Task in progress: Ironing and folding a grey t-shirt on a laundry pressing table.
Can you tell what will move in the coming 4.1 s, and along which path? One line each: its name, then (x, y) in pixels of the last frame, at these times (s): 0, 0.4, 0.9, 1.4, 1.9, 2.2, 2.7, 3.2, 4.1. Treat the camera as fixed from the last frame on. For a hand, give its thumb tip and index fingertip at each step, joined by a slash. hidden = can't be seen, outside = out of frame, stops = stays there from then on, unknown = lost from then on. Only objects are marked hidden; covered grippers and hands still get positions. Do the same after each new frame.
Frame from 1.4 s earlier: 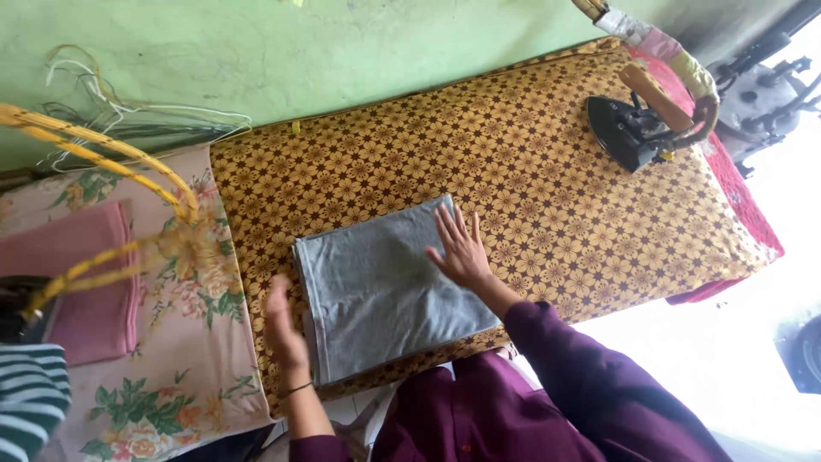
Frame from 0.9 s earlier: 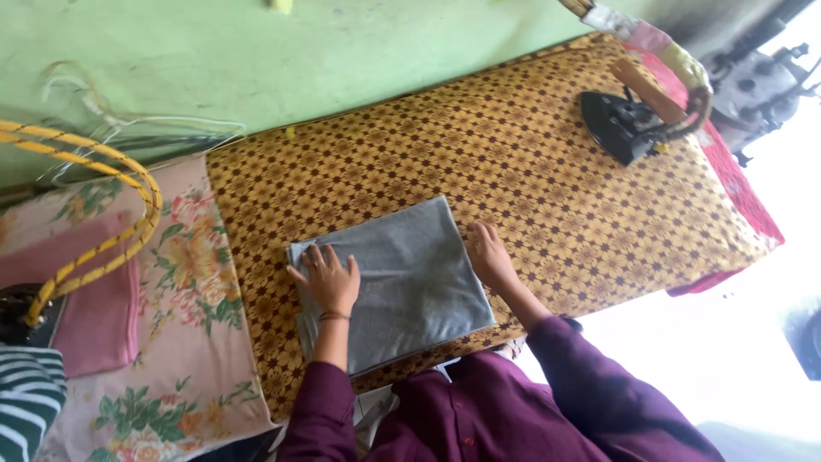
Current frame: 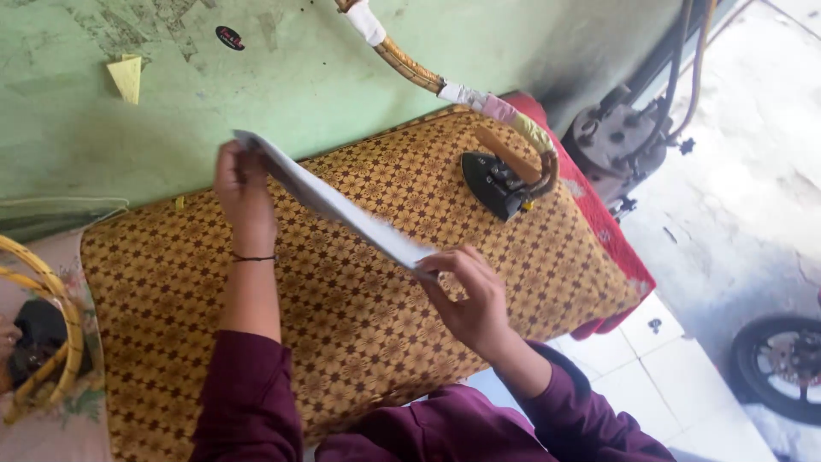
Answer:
grey t-shirt: (336, 208) (405, 241) (422, 278) stops
black steam iron with wooden handle: (499, 181) (499, 181) (499, 181) (498, 173) (427, 324) (381, 242) (443, 303) (466, 220) (515, 171)
left hand: (256, 148)/(263, 149) (336, 303)/(338, 290) (426, 312)/(421, 302) (447, 348)/(411, 325) (405, 381)/(365, 370) (406, 382)/(367, 370) (402, 379)/(367, 363) (401, 383)/(368, 366) (380, 307)/(349, 304)
right hand: (419, 278)/(424, 267) (493, 292)/(487, 289) (499, 198)/(502, 171) (493, 161)/(503, 163) (445, 301)/(434, 282) (360, 236)/(365, 230) (448, 316)/(455, 298) (466, 202)/(475, 206) (507, 137)/(511, 127)

